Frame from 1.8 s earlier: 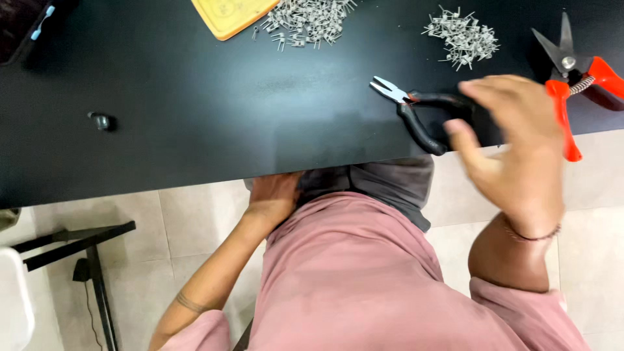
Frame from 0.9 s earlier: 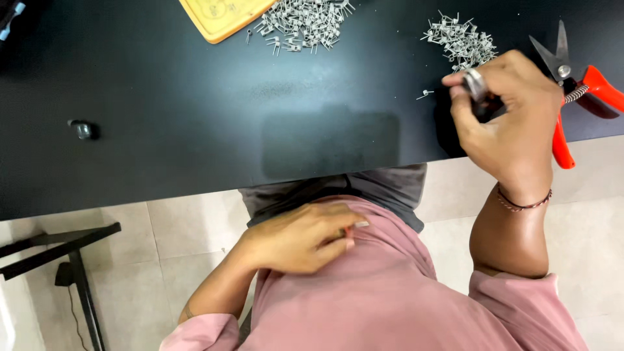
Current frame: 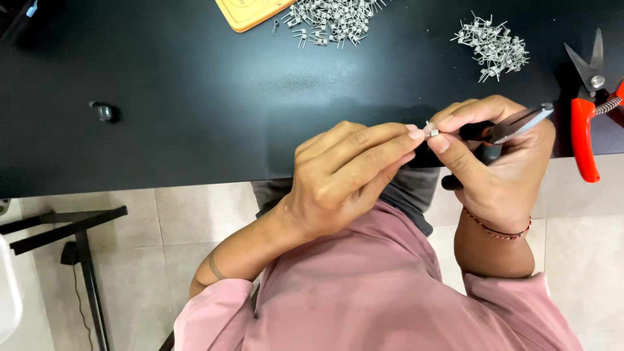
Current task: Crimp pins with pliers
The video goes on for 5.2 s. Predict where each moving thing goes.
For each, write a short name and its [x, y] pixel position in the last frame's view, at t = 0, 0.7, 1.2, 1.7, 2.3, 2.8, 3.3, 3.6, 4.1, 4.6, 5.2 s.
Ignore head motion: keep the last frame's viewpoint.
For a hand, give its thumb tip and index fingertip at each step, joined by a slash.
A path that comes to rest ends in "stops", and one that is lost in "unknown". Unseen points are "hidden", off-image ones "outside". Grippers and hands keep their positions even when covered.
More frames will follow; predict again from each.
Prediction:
black-handled flat-nose pliers: [493, 139] [418, 126] [417, 130] [414, 126] [413, 129] [418, 132] [420, 136] [419, 135] [420, 139] [417, 142] [433, 165]
awl with yellow handle and red collar: [344, 156] [328, 127] [331, 129] [340, 109] [337, 105] [328, 118] [338, 131] [340, 128] [334, 143] hidden hidden
small coiled metal pin: [432, 131] [365, 91] [374, 93] [366, 79] [364, 82] [375, 101] [376, 102] [376, 101] [377, 111] [374, 119] [377, 135]
left hand: [408, 147]/[417, 136] [362, 112]/[365, 83] [366, 114]/[370, 87] [357, 90]/[361, 78] [352, 94]/[359, 77] [353, 101]/[366, 92] [370, 120]/[365, 95] [366, 117]/[369, 97] [358, 123]/[379, 99] [361, 120]/[378, 116] [358, 135]/[368, 122]
right hand: [430, 133]/[447, 129] [403, 132]/[397, 97] [391, 129]/[400, 97] [396, 131]/[399, 101] [396, 133]/[397, 103] [399, 137]/[398, 109] [401, 140]/[402, 111] [398, 140]/[400, 111] [399, 141]/[401, 114] [395, 146]/[397, 118] [410, 167]/[424, 132]

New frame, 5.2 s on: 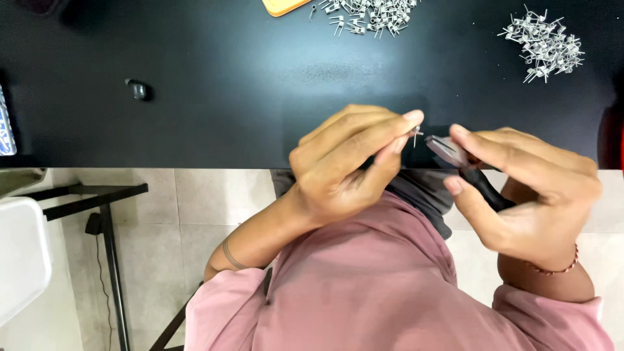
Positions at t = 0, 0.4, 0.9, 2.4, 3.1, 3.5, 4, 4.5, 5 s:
black-handled flat-nose pliers: [469, 169] [475, 179] [466, 183] [477, 179] [476, 173] [466, 175] [456, 151] [455, 123] [460, 147]
awl with yellow handle and red collar: hidden hidden hidden hidden [359, 161] [364, 160] [356, 151] [360, 149] [357, 140]
small coiled metal pin: [416, 133] [418, 159] [412, 160] [411, 174] [406, 151] [404, 162] [408, 134] [419, 126] [418, 137]
left hand: [395, 131]/[409, 119] [405, 158]/[415, 144] [405, 156]/[413, 145] [403, 176]/[401, 171] [393, 157]/[396, 146] [397, 154]/[403, 151] [397, 134]/[403, 128] [412, 128]/[415, 127] [407, 132]/[414, 127]
right hand: [443, 169]/[463, 133] [447, 169]/[469, 140] [442, 172]/[454, 150] [440, 176]/[458, 151] [446, 175]/[454, 147] [437, 163]/[448, 141] [427, 158]/[432, 121] [422, 124]/[438, 117] [443, 166]/[442, 132]

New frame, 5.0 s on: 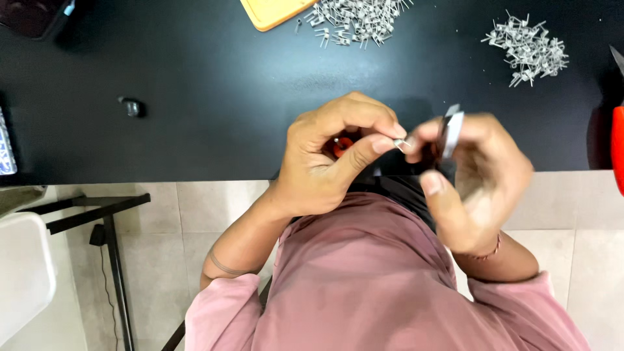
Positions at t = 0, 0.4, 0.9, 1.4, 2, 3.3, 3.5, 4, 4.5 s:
black-handled flat-nose pliers: [443, 151] [434, 168] [428, 167] [423, 172] [426, 168] [468, 153] [502, 141] [571, 103] [520, 108]
awl with yellow handle and red collar: [340, 147] [340, 146] [344, 144] [343, 141] [350, 137] [320, 113] [302, 100] [327, 111] [341, 122]
small coiled metal pin: [400, 143] [396, 139] [399, 136] [399, 133] [409, 130] [372, 82] hidden hidden hidden
left hand: [388, 138]/[395, 133] [385, 135]/[390, 130] [389, 131]/[394, 126] [386, 129]/[393, 124] [395, 127]/[404, 123] [358, 89]/[370, 80] [331, 74]/[306, 27] [350, 111]/[342, 69] [350, 114]/[356, 73]
right hand: [426, 171]/[426, 137] [420, 153]/[435, 140] [414, 151]/[431, 141] [410, 155]/[426, 144] [413, 154]/[435, 140] [444, 150]/[480, 124] [476, 137]/[517, 110] [559, 89]/[569, 117] [501, 90]/[508, 106]

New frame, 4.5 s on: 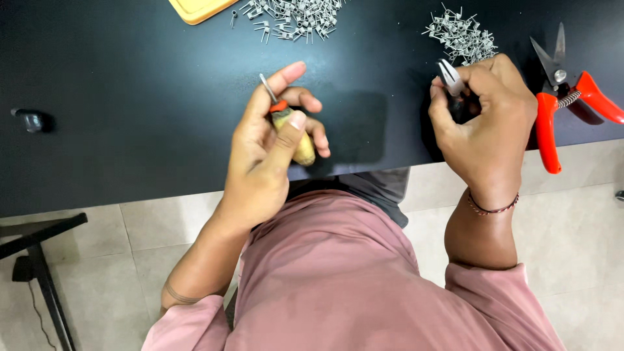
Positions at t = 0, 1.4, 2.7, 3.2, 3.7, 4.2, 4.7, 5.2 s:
black-handled flat-nose pliers: [460, 98] [391, 135] [394, 136] [395, 136] [395, 135] [398, 141] [393, 146] [406, 159]
awl with yellow handle and red collar: [289, 124] [292, 142] [308, 151] [315, 153] [308, 136] [306, 155] [301, 153] [307, 157]
small coiled metal pin: hidden [338, 102] [344, 104] [348, 106] [351, 102] [354, 118] [348, 124] [350, 136]
left hand: [297, 115]/[299, 70] [330, 124]/[331, 99] [322, 114]/[343, 104] [330, 124]/[347, 107] [343, 124]/[340, 101] [331, 132]/[353, 103] [339, 130]/[348, 119] [334, 137]/[340, 129]
right hand: [442, 81]/[450, 97] [367, 137]/[369, 105] [372, 136]/[372, 110] [373, 137]/[374, 113] [373, 135]/[376, 111] [374, 139]/[374, 117] [369, 146]/[368, 122] [384, 155]/[388, 125]

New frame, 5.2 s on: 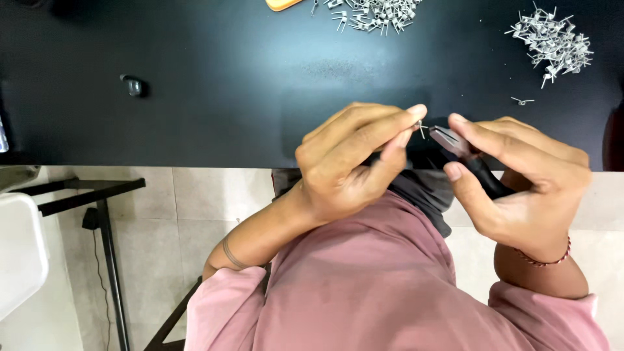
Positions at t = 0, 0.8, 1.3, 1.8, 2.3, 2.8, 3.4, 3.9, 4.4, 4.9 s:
black-handled flat-nose pliers: [471, 159] [476, 163] [482, 163] [485, 161] [468, 158] [475, 140] [470, 130] [456, 171] [454, 166] [448, 166]
awl with yellow handle and red collar: [370, 142] [382, 150] [385, 153] [377, 151] [369, 149] [367, 144] [372, 144] [357, 134] [364, 132] [363, 131]
small coiled metal pin: [420, 126] [422, 140] [425, 145] [413, 127] [418, 138] [424, 125] [436, 143] [407, 138] [415, 134] [415, 131]
left hand: [402, 125]/[412, 116] [417, 144]/[405, 132] [419, 150]/[416, 144] [403, 135]/[405, 126] [414, 140]/[418, 133] [414, 127]/[420, 123] [429, 143]/[438, 135] [403, 134]/[404, 129] [410, 127]/[414, 122] [410, 128]/[410, 123]
right hand: [447, 152]/[456, 122] [450, 151]/[463, 127] [451, 149]/[463, 130] [455, 158]/[463, 127] [438, 157]/[447, 128] [452, 146]/[453, 115] [442, 146]/[450, 123] [435, 155]/[452, 136] [446, 148]/[452, 132] [434, 147]/[444, 136]

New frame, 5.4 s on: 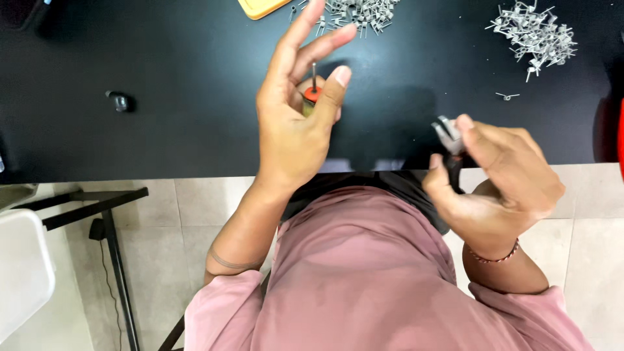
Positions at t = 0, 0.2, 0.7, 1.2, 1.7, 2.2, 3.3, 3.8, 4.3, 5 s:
black-handled flat-nose pliers: [458, 158] [528, 127] [542, 113] [519, 130] [451, 137] [445, 135] [447, 132] [447, 133] [449, 139] [445, 139]
awl with yellow handle and red collar: [312, 99] [325, 105] [353, 127] [356, 128] [360, 129] [351, 132] [357, 122] [353, 125] [360, 155] hidden
small coiled metal pin: [507, 98] [507, 98] [503, 89] [461, 113] [404, 91] [400, 95] [401, 91] [401, 95] [403, 108] [401, 111]
left hand: [344, 71]/[314, 7] [336, 92]/[339, 49] [376, 119]/[391, 80] [432, 138]/[446, 119] [396, 111]/[402, 86] [387, 112]/[394, 91] [391, 111]/[389, 90] [391, 116]/[386, 89] [376, 122]/[402, 110] [385, 116]/[404, 106]
right hand: [444, 147]/[463, 122] [511, 128]/[521, 105] [516, 94]/[509, 89] [463, 111]/[476, 113] [426, 145]/[438, 112] [420, 132]/[428, 101] [428, 130]/[425, 105] [425, 133]/[425, 108] [425, 136]/[421, 113] [423, 137]/[423, 115]

